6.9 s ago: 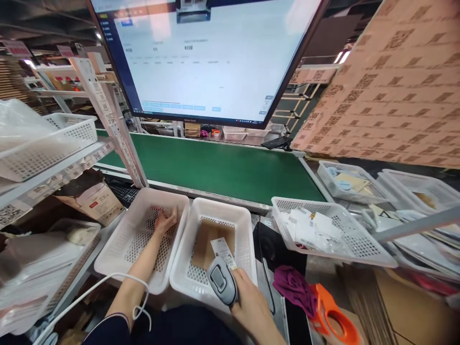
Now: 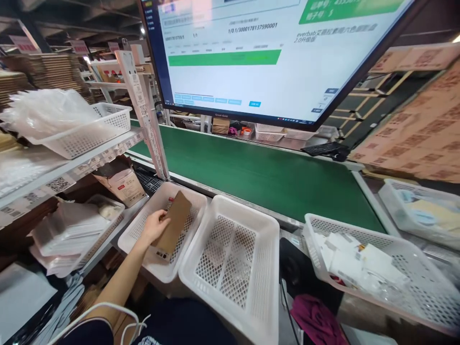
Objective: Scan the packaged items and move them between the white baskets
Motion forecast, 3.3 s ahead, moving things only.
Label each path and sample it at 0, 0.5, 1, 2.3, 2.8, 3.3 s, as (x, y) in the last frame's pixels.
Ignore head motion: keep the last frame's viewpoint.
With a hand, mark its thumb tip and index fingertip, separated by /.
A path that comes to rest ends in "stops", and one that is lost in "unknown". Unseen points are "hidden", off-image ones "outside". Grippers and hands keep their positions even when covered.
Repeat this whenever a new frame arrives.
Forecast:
gray barcode scanner: hidden hidden hidden (233, 279) (240, 280) (246, 281)
flat brown cardboard box: (173, 222) (237, 250) stops
white barcode label: (162, 255) (169, 249) (187, 220) hidden (234, 277) (234, 277)
small dark packaged bottle: hidden (175, 209) (175, 209) (216, 237) (222, 259) (222, 259)
left hand: (169, 220)/(169, 220) (171, 244)/(174, 240) (180, 222)/(180, 224) (203, 241)/(212, 234) (173, 205)/(177, 202) unknown

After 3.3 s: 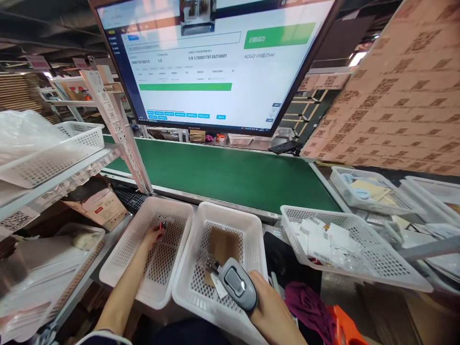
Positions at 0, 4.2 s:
gray barcode scanner: (238, 284) (248, 258)
white barcode label: (219, 284) (203, 221)
right hand: (251, 302)/(240, 290) (249, 270)/(253, 268)

